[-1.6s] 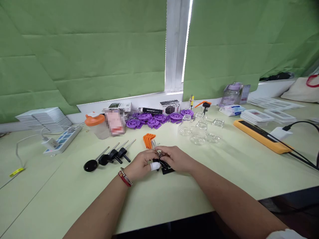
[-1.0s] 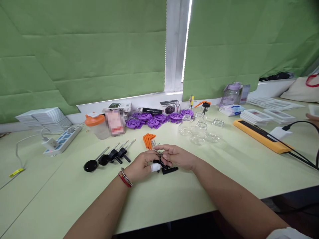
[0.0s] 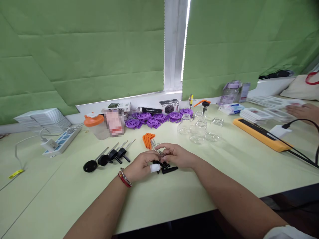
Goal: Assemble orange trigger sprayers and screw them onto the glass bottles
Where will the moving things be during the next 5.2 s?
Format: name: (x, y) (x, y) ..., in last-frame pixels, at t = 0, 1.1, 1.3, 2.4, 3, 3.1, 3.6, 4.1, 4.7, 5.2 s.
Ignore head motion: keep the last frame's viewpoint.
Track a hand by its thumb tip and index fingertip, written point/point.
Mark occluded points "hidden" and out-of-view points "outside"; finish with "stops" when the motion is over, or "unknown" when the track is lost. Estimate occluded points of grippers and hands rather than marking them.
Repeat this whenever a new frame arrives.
black plastic sprayer body: (157, 165) (156, 164) (156, 164) (156, 163) (156, 162) (156, 162) (155, 163) (154, 164) (144, 167) (141, 165)
small metal spring: hidden (166, 146) (162, 149) (158, 154) hidden hidden hidden hidden hidden hidden
left hand: (162, 167)/(163, 166) (161, 166)/(161, 164) (160, 166)/(161, 164) (160, 166)/(160, 165) (160, 165)/(158, 166) (160, 165)/(158, 166) (162, 164)/(159, 165) (157, 160)/(155, 163) (149, 158)/(147, 163) (143, 156)/(144, 160)
right hand: (162, 159)/(155, 149) (168, 148)/(164, 144) (162, 151)/(158, 147) (160, 152)/(157, 146) (158, 158)/(154, 156) (158, 159)/(154, 156) (157, 164)/(156, 165) (160, 155)/(156, 156) (164, 154)/(164, 156) (168, 171)/(169, 169)

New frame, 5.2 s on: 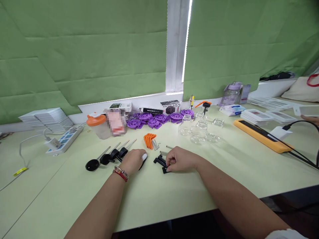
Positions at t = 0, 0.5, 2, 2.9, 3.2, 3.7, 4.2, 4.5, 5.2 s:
black plastic sprayer body: (167, 170) (165, 170) (156, 162) stops
small metal spring: (169, 147) (169, 147) (169, 147) (169, 147) (169, 147) (169, 147) (166, 142) (158, 151) hidden
left hand: (145, 156)/(146, 160) (143, 155)/(145, 155) (157, 161)/(157, 162) stops
right hand: (169, 171)/(170, 169) (170, 174)/(170, 171) (167, 159)/(164, 161) (161, 156)/(157, 159) (162, 157)/(156, 159) (172, 144)/(169, 142) (169, 145)/(163, 138) (161, 153)/(157, 146) (161, 159)/(158, 160)

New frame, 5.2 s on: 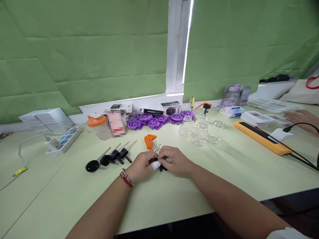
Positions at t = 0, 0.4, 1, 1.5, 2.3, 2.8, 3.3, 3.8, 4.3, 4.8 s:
black plastic sprayer body: (159, 165) (156, 163) (153, 165) (150, 166) hidden hidden hidden hidden hidden hidden
black plastic sprayer body: (164, 168) (164, 168) (164, 168) (164, 168) (163, 165) (163, 167) (162, 167) (160, 164) stops
left hand: (160, 163)/(159, 165) (155, 158)/(158, 159) (151, 157)/(151, 161) (148, 158)/(151, 161) (157, 163)/(159, 162) (156, 166)/(158, 164) (155, 166)/(156, 163) (153, 164)/(154, 162) (158, 160)/(159, 159) (159, 160)/(158, 159)
right hand: (162, 161)/(159, 161) (163, 157)/(157, 157) (167, 156)/(165, 158) (169, 158)/(167, 160) (169, 160)/(167, 163) (169, 157)/(164, 158) (167, 158)/(165, 160) (167, 156)/(166, 159) (164, 155)/(161, 157) (164, 154)/(161, 156)

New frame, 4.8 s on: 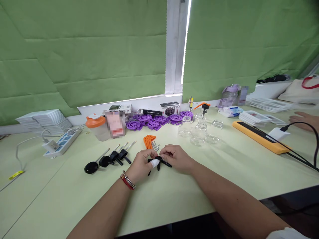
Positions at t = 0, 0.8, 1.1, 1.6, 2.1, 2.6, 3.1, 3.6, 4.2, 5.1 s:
small metal spring: hidden (166, 147) (161, 147) hidden hidden hidden (156, 151) (157, 152) hidden hidden
right hand: (163, 155)/(160, 156) (171, 149)/(165, 146) (165, 150)/(157, 143) (161, 158)/(150, 156) (164, 160)/(149, 158) (165, 160)/(151, 159) (161, 156)/(156, 150) (161, 158)/(157, 152) (160, 161)/(158, 162) (166, 162)/(170, 163)

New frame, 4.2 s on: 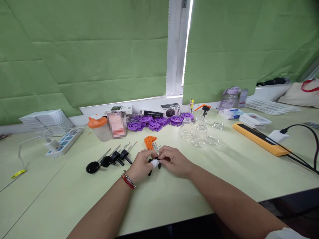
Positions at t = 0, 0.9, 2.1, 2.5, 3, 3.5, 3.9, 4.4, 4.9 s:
black plastic sprayer body: hidden (165, 162) (161, 159) (158, 163) (158, 163) (160, 162) stops
left hand: (157, 161)/(157, 160) (154, 160)/(155, 161) (157, 158)/(160, 157) (157, 155)/(158, 160) (160, 161)/(161, 161) (165, 168)/(163, 158) (162, 166)/(164, 159) (160, 165)/(164, 162) (163, 166)/(164, 162)
right hand: (161, 161)/(159, 163) (166, 162)/(171, 164) (164, 163)/(167, 165) (165, 158)/(162, 159) (166, 160)/(162, 162) (166, 160)/(164, 162) (167, 157)/(164, 158) (172, 167)/(171, 164) (170, 166)/(167, 163)

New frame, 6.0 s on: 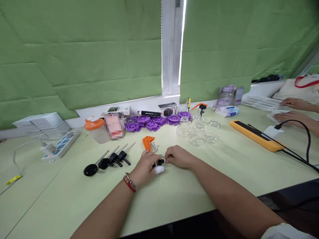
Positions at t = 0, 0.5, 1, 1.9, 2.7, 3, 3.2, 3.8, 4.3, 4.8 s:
black plastic sprayer body: (149, 174) (149, 174) (149, 174) (149, 174) (149, 174) (149, 174) (149, 174) (149, 174) (149, 174) (147, 166)
black plastic sprayer body: hidden hidden hidden hidden hidden hidden hidden hidden (148, 170) (153, 166)
left hand: (164, 168)/(162, 164) (164, 168)/(158, 168) (164, 167)/(157, 168) (164, 168)/(161, 166) (163, 167)/(159, 168) (162, 166)/(158, 167) (162, 166)/(158, 167) (162, 165)/(159, 166) (151, 169)/(147, 154) (154, 173)/(153, 163)
right hand: (166, 160)/(166, 161) (160, 159)/(159, 161) (158, 163)/(158, 163) (165, 157)/(161, 154) (161, 159)/(154, 153) (161, 158)/(156, 154) (161, 158)/(158, 155) (160, 165)/(160, 164) (160, 158)/(159, 156) (161, 157)/(159, 158)

